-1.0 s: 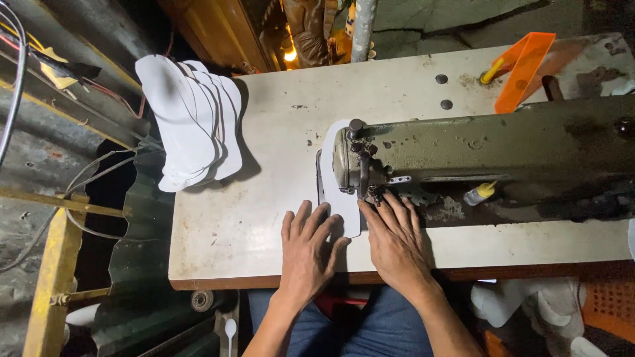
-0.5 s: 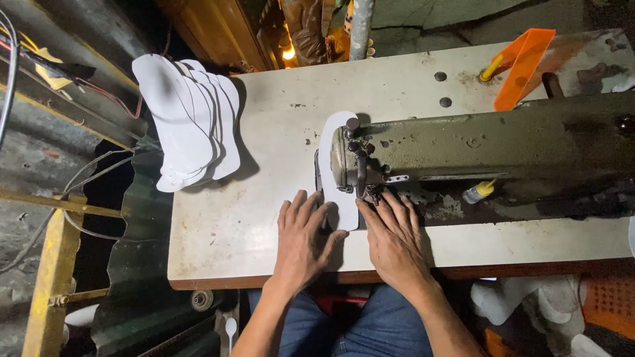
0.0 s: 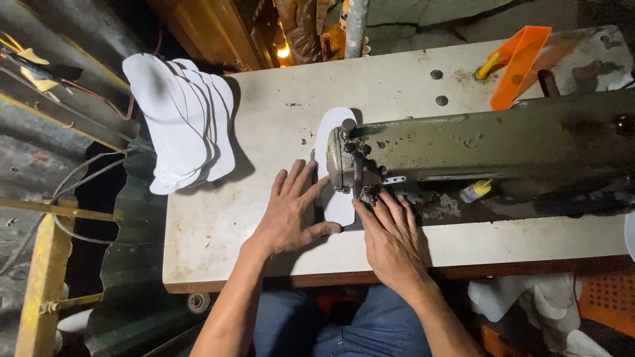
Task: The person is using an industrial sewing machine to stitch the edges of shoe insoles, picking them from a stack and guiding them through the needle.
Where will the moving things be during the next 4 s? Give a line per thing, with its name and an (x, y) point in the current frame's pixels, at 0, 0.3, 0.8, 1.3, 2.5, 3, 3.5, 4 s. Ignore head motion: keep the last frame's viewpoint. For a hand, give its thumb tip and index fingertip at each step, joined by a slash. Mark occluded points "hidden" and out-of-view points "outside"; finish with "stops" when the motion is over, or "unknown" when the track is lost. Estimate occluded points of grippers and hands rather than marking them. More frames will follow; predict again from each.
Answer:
white shoe insole: (326, 166) (327, 161) (327, 157) (344, 151) (328, 149) (321, 145) stops
white shoe insole: hidden hidden hidden outside hidden (420, 276) (328, 294) (293, 237)
left hand: (343, 231)/(329, 179) (343, 225)/(331, 179) (343, 218)/(330, 175) (338, 213)/(327, 179) (337, 200)/(328, 169) (316, 234)/(308, 197) (330, 281)/(320, 239) (279, 230)/(293, 208)
right hand: (368, 225)/(354, 203) (368, 224)/(354, 202) (367, 225)/(354, 203) (379, 239)/(368, 216) unknown

